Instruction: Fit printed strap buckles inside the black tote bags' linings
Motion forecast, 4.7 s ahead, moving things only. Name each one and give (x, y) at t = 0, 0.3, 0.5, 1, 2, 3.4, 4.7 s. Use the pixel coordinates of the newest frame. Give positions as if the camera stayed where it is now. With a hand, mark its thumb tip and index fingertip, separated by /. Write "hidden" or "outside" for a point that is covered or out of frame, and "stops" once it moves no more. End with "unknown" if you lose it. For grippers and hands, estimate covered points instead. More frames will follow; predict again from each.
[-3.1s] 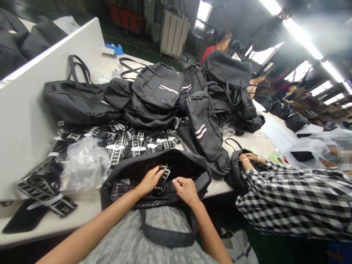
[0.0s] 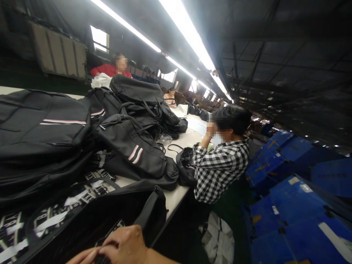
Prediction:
black tote bag with striped lining: (99, 227) (82, 244) outside outside outside outside outside
right hand: (98, 252)/(101, 250) (97, 258)/(100, 252) outside/(113, 257) outside outside (127, 216)/(129, 211) (126, 225)/(124, 227)

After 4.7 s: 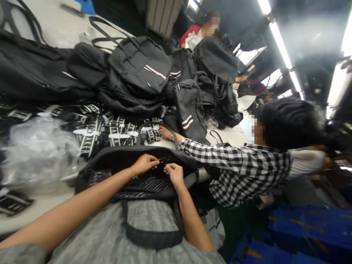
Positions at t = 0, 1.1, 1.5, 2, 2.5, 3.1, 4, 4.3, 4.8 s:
black tote bag with striped lining: (140, 176) (138, 176) (137, 175) (146, 167) (150, 161) (150, 161) (139, 172) stops
left hand: (161, 162)/(159, 165) (161, 166)/(159, 170) (161, 166)/(160, 170) (162, 165)/(156, 171) (161, 166)/(158, 172) (160, 169)/(161, 169) (157, 160)/(157, 162) (156, 160)/(156, 162) (155, 158)/(155, 160)
right hand: (166, 165)/(164, 166) (165, 167)/(163, 167) (166, 165)/(164, 163) (162, 165)/(159, 161) (161, 162)/(161, 164) (160, 161)/(162, 165) (160, 162)/(163, 163) (160, 158)/(161, 159) (160, 157)/(161, 157)

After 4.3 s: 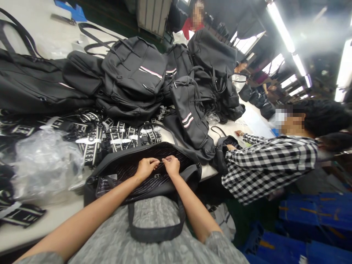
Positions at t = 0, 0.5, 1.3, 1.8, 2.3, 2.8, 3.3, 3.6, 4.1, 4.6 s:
left hand: (160, 162)/(160, 163) (158, 160)/(158, 161) (157, 158)/(157, 159) (160, 158)/(161, 159) (161, 160)/(163, 161) (163, 161)/(165, 162) (164, 159)/(166, 161) (163, 158)/(166, 159) (163, 155)/(165, 156) (161, 158)/(163, 157)

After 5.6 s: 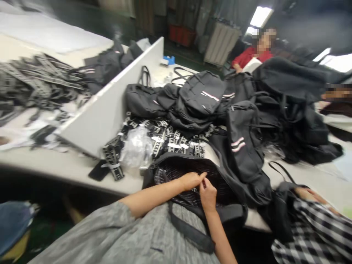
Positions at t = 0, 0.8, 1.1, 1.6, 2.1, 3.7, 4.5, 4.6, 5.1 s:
black tote bag with striped lining: (193, 187) (187, 181) (189, 181) (190, 181) (190, 181) (200, 173) (190, 184) (192, 185) (196, 181)
left hand: (197, 182)/(205, 174) (202, 176)/(201, 175) (202, 175)/(200, 175) (201, 175)/(200, 175) (202, 176)/(201, 175) (200, 175)/(198, 177) (181, 167)/(185, 169) (173, 169)/(176, 169) (180, 178)/(181, 179)
right hand: (201, 180)/(199, 179) (202, 176)/(200, 175) (203, 177)/(202, 173) (201, 176)/(200, 176) (202, 177)/(202, 176) (198, 175)/(200, 175) (209, 186)/(205, 184) (213, 187)/(209, 184) (246, 195)/(243, 193)

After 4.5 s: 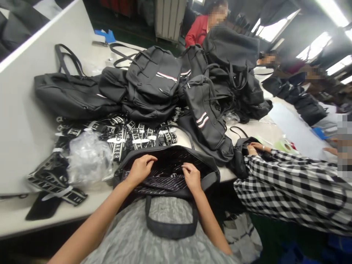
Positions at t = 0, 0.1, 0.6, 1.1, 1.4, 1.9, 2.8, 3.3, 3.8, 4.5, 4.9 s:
left hand: (152, 161)/(157, 161) (142, 166)/(147, 165) (155, 172)/(157, 172) (166, 153)/(160, 157) (163, 154)/(157, 159) (164, 153)/(157, 155) (163, 154)/(160, 151) stops
right hand: (185, 168)/(181, 167) (188, 168)/(185, 166) (214, 164)/(212, 162) (180, 177)/(178, 170) (181, 177)/(179, 178) (182, 193)/(180, 199) (173, 176)/(174, 176) (172, 174)/(174, 175) (172, 175)/(174, 173) (173, 173)/(174, 172) (175, 173)/(173, 172)

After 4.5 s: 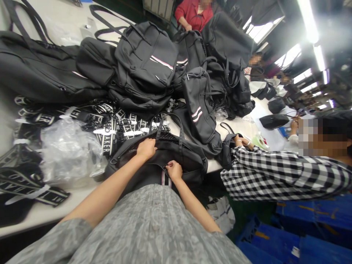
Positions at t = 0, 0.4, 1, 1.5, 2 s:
black tote bag with striped lining: (157, 161) (157, 162) (160, 155) (155, 160) (157, 161)

